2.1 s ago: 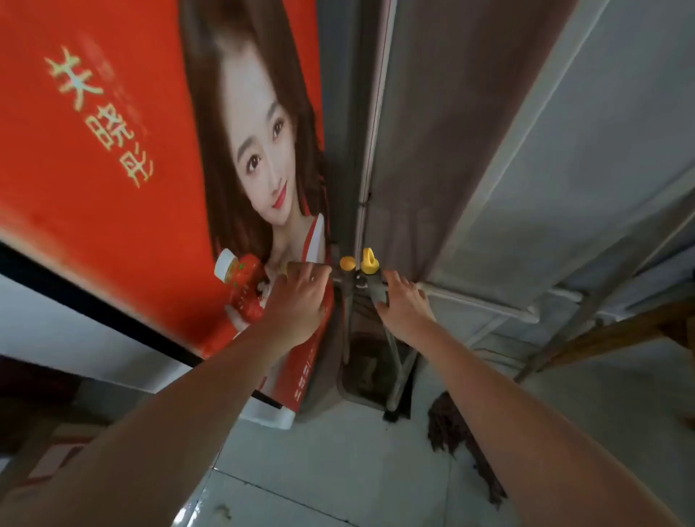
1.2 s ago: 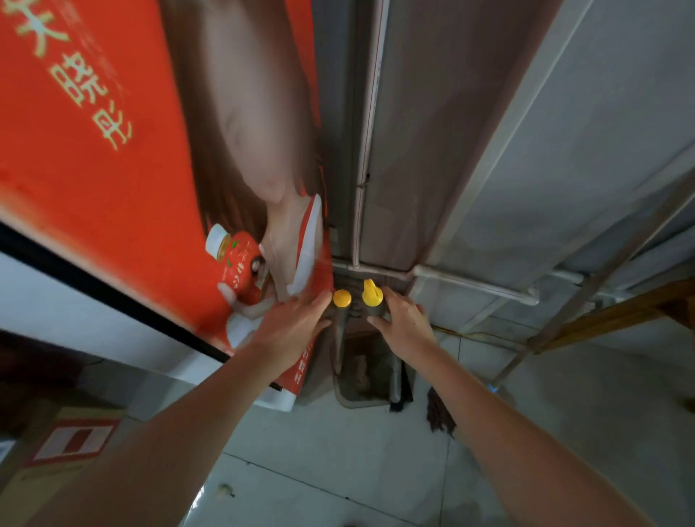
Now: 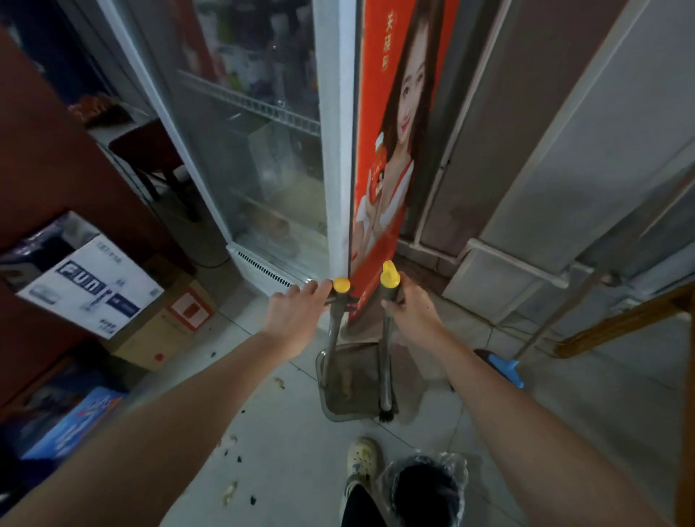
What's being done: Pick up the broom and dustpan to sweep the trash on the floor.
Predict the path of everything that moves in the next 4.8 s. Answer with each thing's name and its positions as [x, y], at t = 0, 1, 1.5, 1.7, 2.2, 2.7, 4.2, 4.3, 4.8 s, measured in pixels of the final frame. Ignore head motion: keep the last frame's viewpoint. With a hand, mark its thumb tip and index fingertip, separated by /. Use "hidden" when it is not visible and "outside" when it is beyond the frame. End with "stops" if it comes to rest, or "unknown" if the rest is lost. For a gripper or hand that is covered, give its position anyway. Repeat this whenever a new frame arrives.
grey broom with yellow handle tip: [386, 348] outside outside outside outside outside [179, 450] [172, 442] [144, 423]
grey long-handled dustpan: [345, 375] outside outside outside hidden hidden outside outside outside
left hand: [319, 302]/[326, 278] outside outside outside unknown
right hand: [382, 302]/[385, 278] outside outside outside outside outside [212, 503]/[212, 464] [203, 491]/[204, 453] [170, 458]/[173, 430]

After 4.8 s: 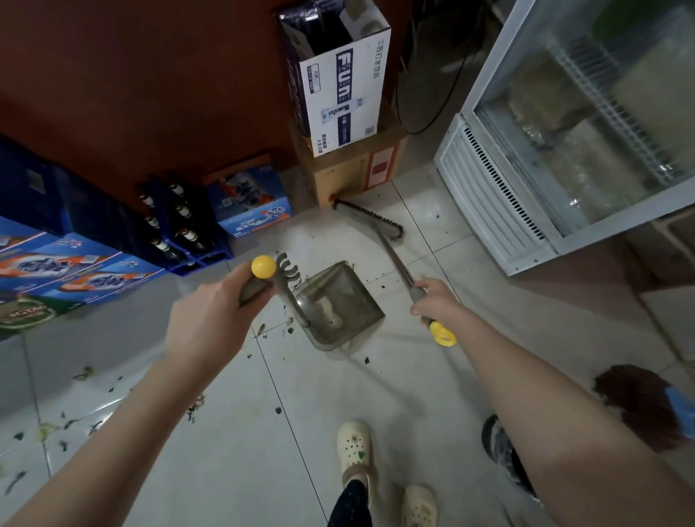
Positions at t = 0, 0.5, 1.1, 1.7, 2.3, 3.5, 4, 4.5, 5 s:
grey broom with yellow handle tip: [397, 264] [392, 299] [403, 294] [379, 257] [402, 342] [399, 361] [449, 368] [453, 364] [321, 408]
grey long-handled dustpan: [325, 305] [318, 317] [333, 363] [317, 298] [312, 386] [334, 419] [336, 486] [334, 513] outside
green vegetable scraps: [303, 284] [303, 284] [303, 284] [303, 284] [351, 303] [323, 330] [373, 406] [373, 406] [255, 459]
left hand: [274, 285]/[260, 273] [263, 300]/[248, 287] [247, 306]/[230, 305] [250, 287]/[235, 273] [249, 375]/[234, 355] [266, 401]/[252, 384] [248, 486]/[221, 453] outside outside
right hand: [420, 312]/[416, 286] [414, 358]/[413, 330] [435, 355]/[429, 321] [411, 302]/[402, 281] [442, 406]/[433, 374] [421, 418]/[421, 384] [483, 427]/[471, 387] [485, 410]/[474, 390] [356, 448]/[352, 443]

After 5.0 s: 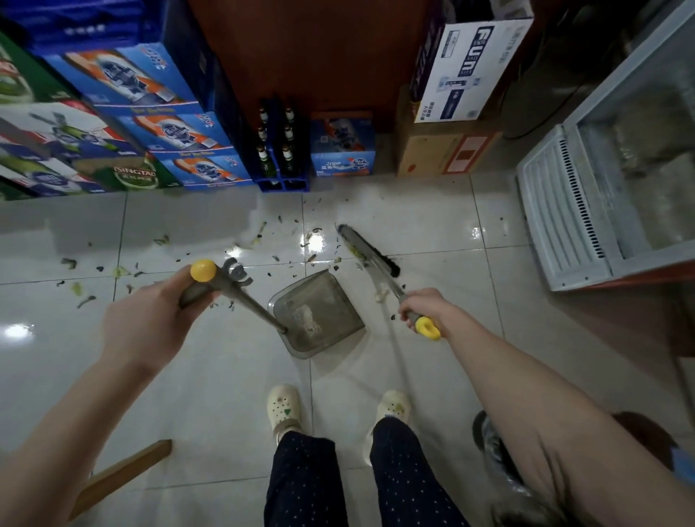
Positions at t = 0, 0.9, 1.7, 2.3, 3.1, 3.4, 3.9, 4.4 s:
grey broom with yellow handle tip: [386, 276] [399, 291] [311, 306] [352, 357] [274, 281] [334, 270] [379, 239] [319, 242]
grey long-handled dustpan: [304, 315] [246, 294] [214, 334] [224, 340] [149, 341] [156, 310] [228, 256] [252, 248]
green vegetable scraps: [356, 253] [291, 257] [243, 271] [247, 279] [281, 257] [297, 250] [297, 250] [299, 237]
left hand: [212, 290]/[200, 280] [181, 274]/[168, 262] [164, 296]/[158, 284] [160, 301]/[152, 286] [77, 296]/[72, 280] [95, 282]/[85, 266] [157, 225]/[146, 217] [166, 206]/[152, 198]
right hand: [403, 315]/[401, 310] [414, 331]/[412, 325] [318, 363]/[328, 338] [352, 406]/[353, 399] [274, 331]/[290, 320] [335, 315]/[346, 305] [383, 278]/[382, 271] [335, 287]/[338, 276]

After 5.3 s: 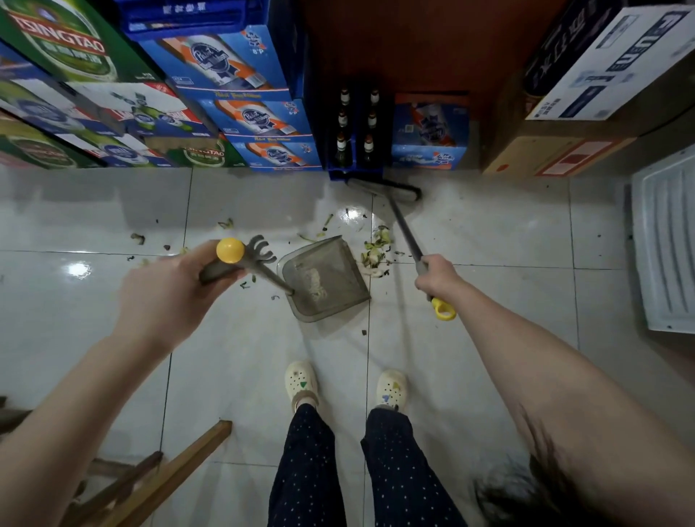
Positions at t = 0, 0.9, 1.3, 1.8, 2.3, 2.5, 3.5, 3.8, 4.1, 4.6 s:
grey broom with yellow handle tip: [404, 230] [412, 273] [436, 255] [374, 309] [315, 289] [320, 282] [307, 322] [367, 313] [370, 323] [321, 327]
grey long-handled dustpan: [313, 280] [329, 347] [336, 360] [268, 362] [125, 384] [106, 386] [125, 413] [158, 400] [189, 383] [185, 406]
green vegetable scraps: [377, 252] [380, 271] [382, 271] [356, 284] [302, 292] [302, 292] [256, 309] [274, 313] [274, 313] [269, 327]
left hand: [244, 271]/[228, 253] [239, 315]/[226, 299] [234, 350]/[215, 336] [178, 355]/[162, 342] [40, 374]/[35, 356] [31, 375]/[28, 354] [62, 375]/[58, 352] [98, 372]/[92, 351] [110, 365]/[101, 342] [109, 371]/[101, 348]
right hand: [421, 278]/[421, 264] [444, 331]/[435, 309] [459, 304]/[457, 287] [384, 361]/[388, 338] [332, 352]/[338, 325] [339, 339]/[347, 316] [313, 366]/[311, 364] [369, 356]/[366, 354] [366, 367]/[366, 363] [326, 375]/[325, 368]

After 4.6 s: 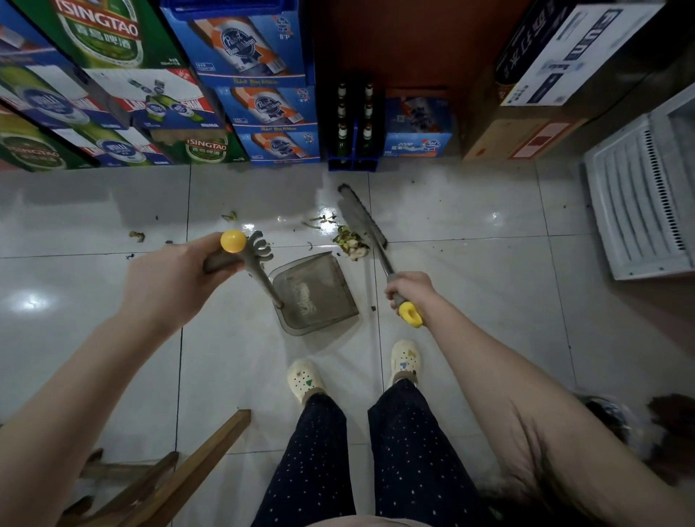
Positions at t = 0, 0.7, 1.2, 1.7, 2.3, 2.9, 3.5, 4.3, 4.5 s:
grey broom with yellow handle tip: [381, 253] [455, 263] [388, 258] [387, 286] [330, 257] [362, 329] [368, 350] [342, 268] [352, 253]
grey long-handled dustpan: [303, 294] [355, 283] [331, 296] [239, 314] [200, 315] [224, 364] [253, 397] [208, 342] [197, 322]
green vegetable scraps: [351, 241] [380, 232] [361, 239] [305, 252] [295, 243] [309, 262] [325, 260] [328, 245] [330, 242]
left hand: [243, 262]/[230, 246] [300, 262]/[287, 250] [264, 267]/[251, 254] [184, 291]/[177, 275] [135, 300]/[124, 289] [164, 321]/[153, 304] [176, 365]/[165, 344] [133, 313]/[124, 295] [131, 292]/[124, 275]
right hand: [389, 295]/[387, 288] [461, 298]/[463, 295] [399, 296]/[395, 289] [392, 322]/[392, 316] [343, 295]/[342, 290] [382, 373]/[379, 366] [380, 394]/[378, 381] [360, 313]/[361, 295] [370, 297]/[373, 278]

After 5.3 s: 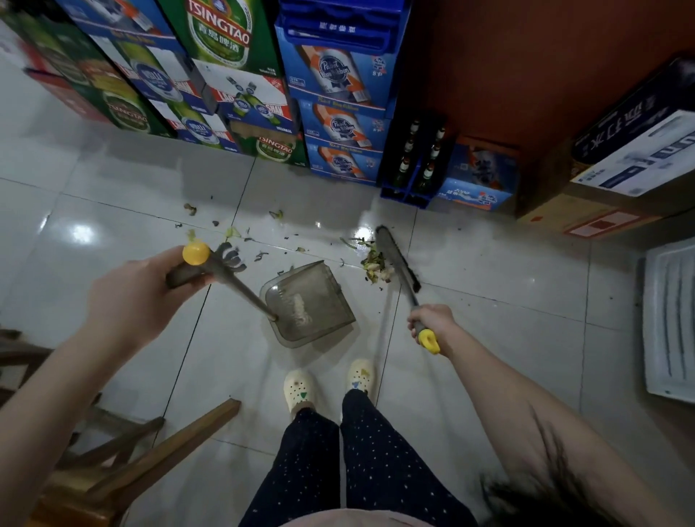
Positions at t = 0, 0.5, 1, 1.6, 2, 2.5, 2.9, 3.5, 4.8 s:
grey broom with yellow handle tip: [407, 287] [375, 261] [247, 232] [124, 203] [86, 203] [129, 216] [184, 237] [188, 240] [317, 238]
grey long-handled dustpan: [296, 305] [264, 326] [147, 277] outside outside outside outside [34, 323] [201, 314]
green vegetable scraps: [375, 264] [359, 267] stops
left hand: [212, 276]/[199, 261] [175, 291]/[159, 282] [11, 263]/outside outside outside outside outside outside [81, 327]/[56, 333]
right hand: [411, 325]/[412, 321] [394, 305]/[392, 300] [280, 272]/[282, 257] [155, 226]/[155, 219] [119, 220]/[118, 212] [166, 231]/[166, 227] [229, 254]/[228, 253] [237, 259]/[228, 260] [372, 252]/[363, 254]

